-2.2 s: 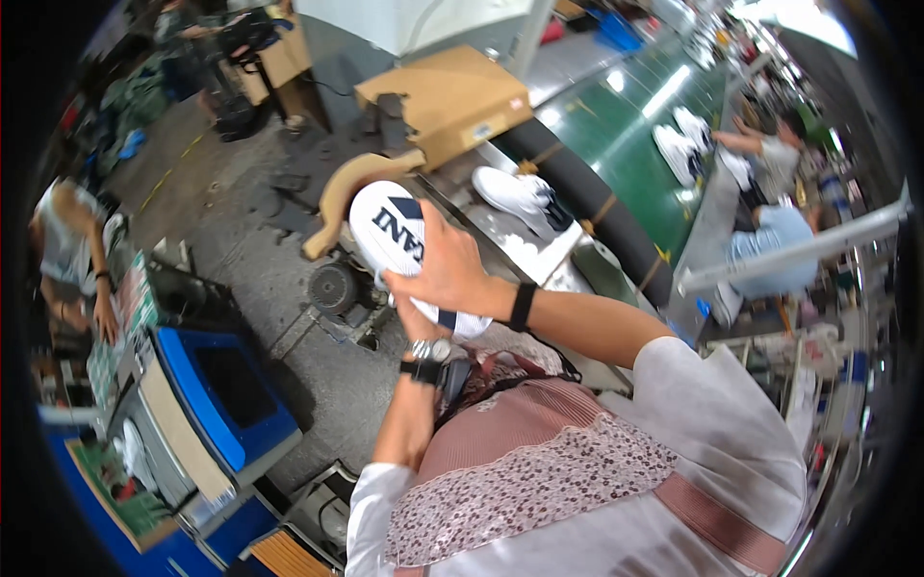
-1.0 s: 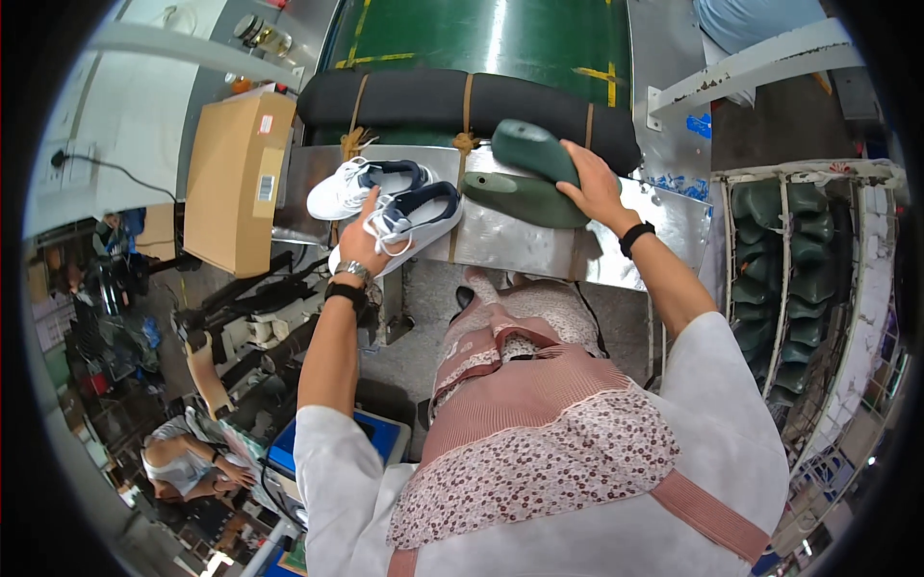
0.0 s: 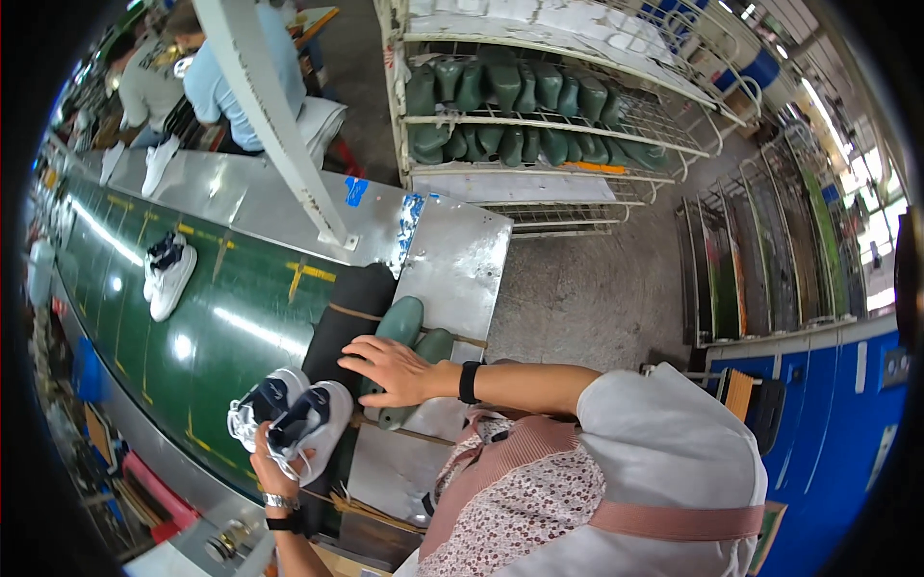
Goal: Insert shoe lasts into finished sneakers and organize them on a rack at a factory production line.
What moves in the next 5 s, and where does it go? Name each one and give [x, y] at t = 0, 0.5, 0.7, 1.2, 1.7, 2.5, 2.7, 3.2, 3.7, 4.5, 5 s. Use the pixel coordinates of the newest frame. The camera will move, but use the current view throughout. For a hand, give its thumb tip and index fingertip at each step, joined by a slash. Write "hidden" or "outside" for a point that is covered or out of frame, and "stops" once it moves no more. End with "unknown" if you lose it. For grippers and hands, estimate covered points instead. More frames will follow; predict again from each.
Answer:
white sneaker with navy collar: [310, 430] [247, 341] stops
white sneaker with navy collar: [266, 404] [224, 333] stops
teal shoe last: [396, 332] [396, 332] [405, 349] [492, 302] [660, 125] [629, 106] [629, 106] hidden hidden hidden hidden
olive green shoe last: [427, 358] [427, 358] [436, 366] [494, 323] [654, 140] hidden hidden hidden hidden hidden hidden
dark green shoe last: [420, 92] [420, 92] [420, 92] [420, 92] [420, 92] [420, 92] [400, 101] [415, 92] [421, 96] [422, 90] [428, 87]
left hand: [309, 454]/[269, 423] [359, 367]/[350, 362] [390, 377]/[391, 376] [459, 352]/[450, 341] [638, 164]/[619, 130] [441, 123]/[419, 103] [417, 115]/[393, 111] [430, 98]/[411, 93] [442, 110]/[417, 98] [435, 102]/[411, 85] [437, 105]/[413, 84]
right hand: [369, 405]/[347, 372] [416, 409]/[388, 409] [445, 386]/[438, 356] [496, 340]/[497, 324] [665, 148]/[656, 151] [633, 116]/[636, 101] [602, 138]/[599, 118] [500, 94]/[496, 68] [445, 102]/[444, 72] [447, 107]/[443, 64] [464, 76]/[473, 44]

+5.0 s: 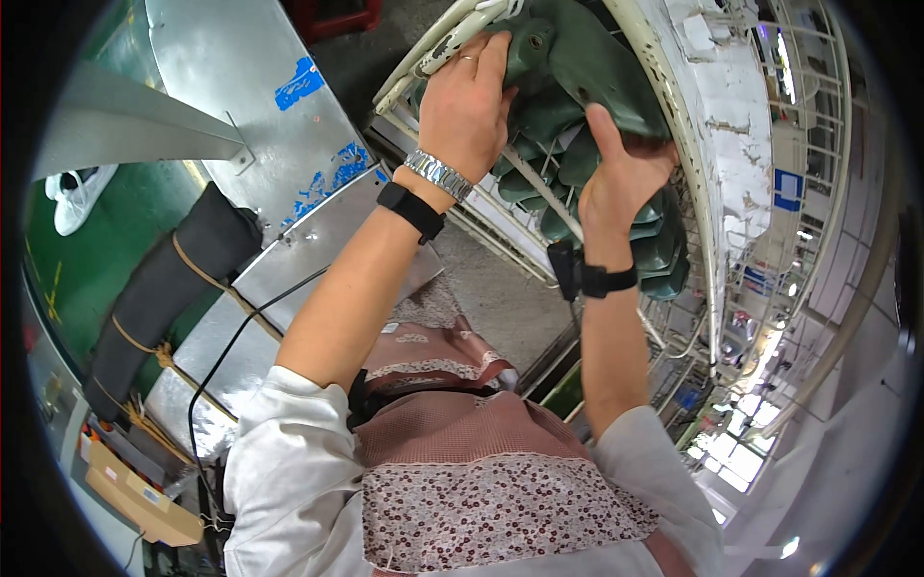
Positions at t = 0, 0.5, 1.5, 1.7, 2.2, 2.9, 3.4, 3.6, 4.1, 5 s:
dark green shoe last: [525, 49] [526, 49] [490, 52] stops
dark green shoe last: [603, 72] [606, 68] [559, 72] stops
green shoe last: hidden hidden [570, 103] [581, 99] [582, 91] [545, 140] [557, 138] [555, 135] [576, 111] [562, 125]
green shoe last: hidden hidden [599, 127] [610, 132] [614, 133] [616, 179] [633, 189] [633, 190] [614, 152] [614, 152]
green shoe last: [638, 207] [638, 207] [638, 207] [638, 207] [638, 207] [638, 207] [638, 207] [638, 207] [638, 207] [658, 230]
left hand: [505, 88]/[511, 32] [507, 87]/[513, 33] [544, 157]/[550, 106] [555, 137]/[560, 93] [573, 115]/[555, 97] [517, 179]/[517, 154] [538, 171]/[533, 142] [546, 166]/[535, 137] [582, 132]/[583, 99] [606, 207]/[612, 175]
right hand: [588, 109]/[653, 88] [618, 116]/[670, 105] [558, 132]/[615, 89] [569, 157]/[627, 127] [595, 154]/[631, 129] [651, 196]/[664, 186] [672, 222]/[669, 200] [669, 213]/[671, 206] [614, 197]/[660, 181] [681, 238]/[689, 229]

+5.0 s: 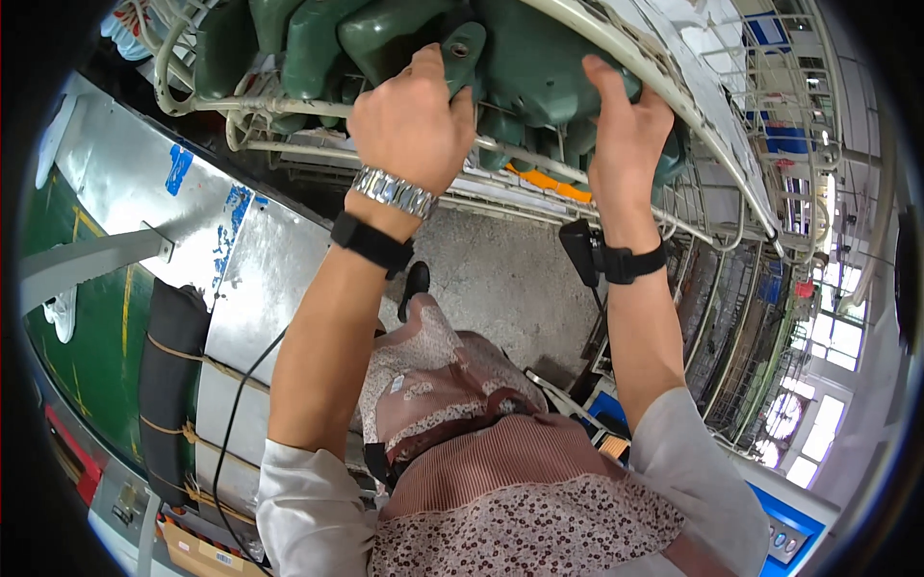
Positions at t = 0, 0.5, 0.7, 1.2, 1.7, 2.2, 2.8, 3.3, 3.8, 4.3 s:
green shoe last: [459, 55] [462, 88] [462, 90] [461, 80] [435, 41] [440, 55] stops
green shoe last: [546, 69] [592, 79] [591, 79] [564, 80] [513, 66] stops
teal shoe last: hidden hidden hidden hidden [552, 97] [557, 88] [554, 69] [556, 73] [558, 71] [566, 70]
chipped olive green shoe last: hidden hidden hidden hidden [598, 103] [592, 107] [621, 102] [628, 96] [645, 113] [662, 126]
left hand: [463, 89]/[439, 47] [456, 137]/[432, 89] [454, 144]/[431, 95] [452, 136]/[430, 90] [446, 57]/[411, 26] [556, 120]/[546, 77] [557, 108]/[528, 100] [558, 111]/[531, 93] [558, 114]/[534, 91] [564, 116]/[541, 89]
right hand: [590, 60]/[605, 49] [662, 84]/[643, 66] [658, 87]/[647, 72] [572, 78]/[598, 65] [569, 106]/[606, 73] [571, 121]/[615, 85] [666, 99]/[660, 96] [678, 105]/[662, 105] [704, 126]/[683, 119] [718, 143]/[695, 126]

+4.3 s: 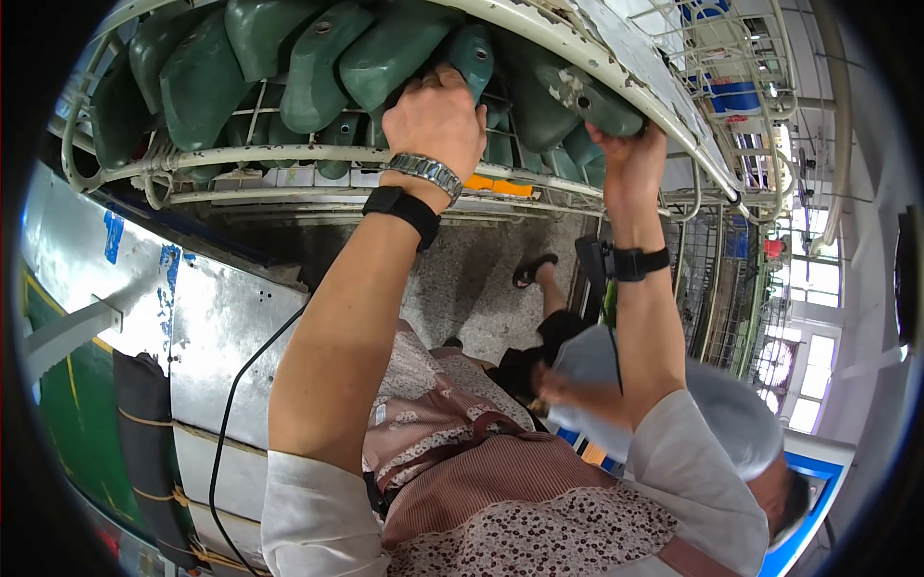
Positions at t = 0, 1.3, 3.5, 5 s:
teal shoe last: [469, 58] [459, 99] hidden hidden
chipped olive green shoe last: [589, 98] [375, 320] hidden hidden
left hand: [476, 108]/[445, 84] [279, 313]/[293, 310] [494, 528]/[495, 519] outside
right hand: [657, 106]/[627, 92] [486, 290]/[451, 288] outside outside

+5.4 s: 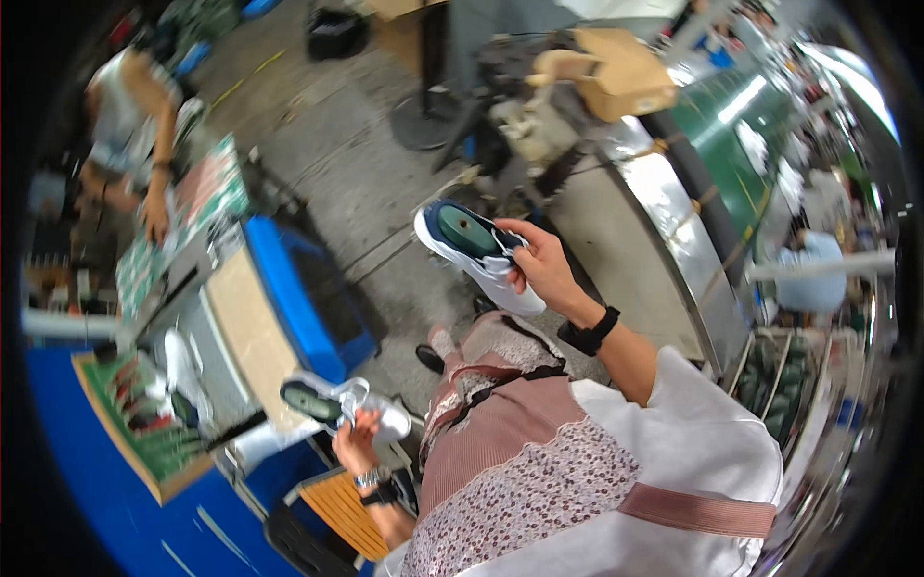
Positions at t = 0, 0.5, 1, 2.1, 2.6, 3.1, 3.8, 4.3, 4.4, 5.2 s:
white sneaker with navy collar: [346, 407] [519, 313] [692, 210] [632, 169] [633, 172] [617, 289] [654, 174] [668, 181] stops
white sneaker with navy collar: [479, 257] [691, 246] [698, 243] [698, 243] [698, 243] [698, 243] [698, 243] [701, 242] [697, 241] [661, 189]
olive green shoe last: [310, 401] [467, 308] [717, 179] hidden hidden [696, 170] [763, 217] [731, 263] [736, 256] [765, 253]
teal shoe last: [468, 231] [687, 220] [708, 214] [708, 214] [708, 214] [708, 214] [708, 214] [703, 217] [696, 217] [629, 151]
left hand: [343, 418]/[357, 408] [481, 353]/[493, 348] [643, 227]/[664, 238] [603, 177]/[621, 158] [612, 179]/[627, 161] [589, 326]/[576, 313] [638, 197]/[624, 179] [682, 252]/[659, 233] [685, 248]/[654, 231] [610, 183]/[623, 179]
right hand: [518, 253]/[499, 227] [702, 240]/[698, 227] [685, 193]/[654, 186] [624, 169]/[628, 117] [629, 173]/[644, 123] [618, 157]/[593, 166] [716, 250]/[738, 232] [709, 287]/[723, 276] [713, 281]/[727, 267] [650, 165]/[649, 128]

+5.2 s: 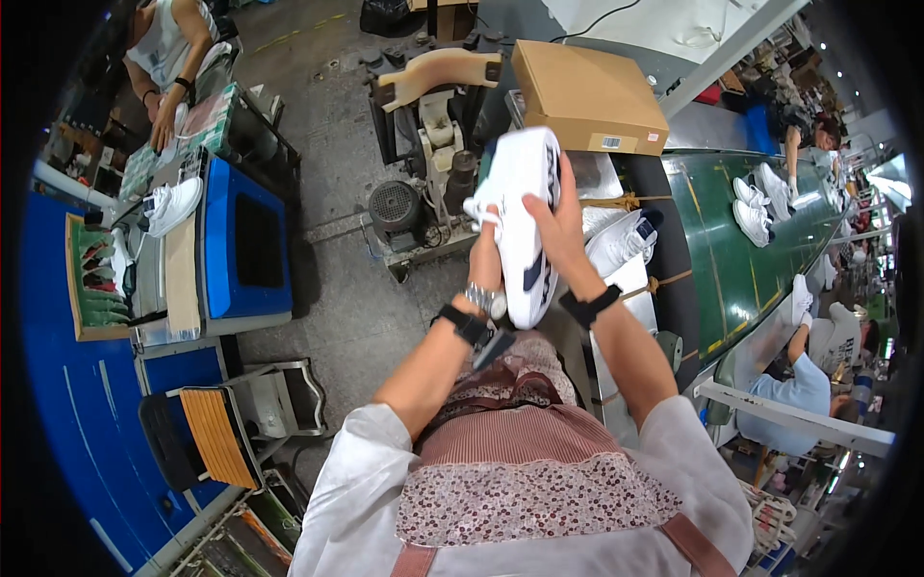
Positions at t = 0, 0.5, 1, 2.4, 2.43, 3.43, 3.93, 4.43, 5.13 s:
white sneaker with navy collar: [621, 242] [621, 242] [621, 242] [621, 242] [621, 242] [728, 247] [746, 284] [742, 306] [742, 306]
white sneaker with navy collar: [520, 224] [499, 180] [505, 194] [579, 278] [598, 277] [709, 254] [727, 297] [728, 310] [728, 310]
olive green shoe last: [667, 351] [667, 351] [667, 351] [667, 351] [667, 351] [667, 351] [657, 401] [635, 411] outside
teal shoe last: [487, 166] hidden hidden [712, 342] [711, 354] [650, 401] [650, 401] [647, 407] [627, 493]
left hand: [491, 207]/[525, 211] [478, 187]/[508, 181] [471, 188]/[524, 182] [569, 277]/[563, 254] [587, 270]/[581, 251] [704, 244]/[722, 242] [722, 291]/[744, 278] [630, 402]/[629, 386] [614, 471]/[614, 462]
right hand: [530, 195]/[566, 155] [465, 169]/[498, 102] [484, 187]/[514, 115] [678, 356]/[725, 349] [681, 365]/[725, 360] [629, 376]/[627, 373] [615, 380]/[603, 414] [598, 375]/[586, 417] [584, 569]/[600, 552]

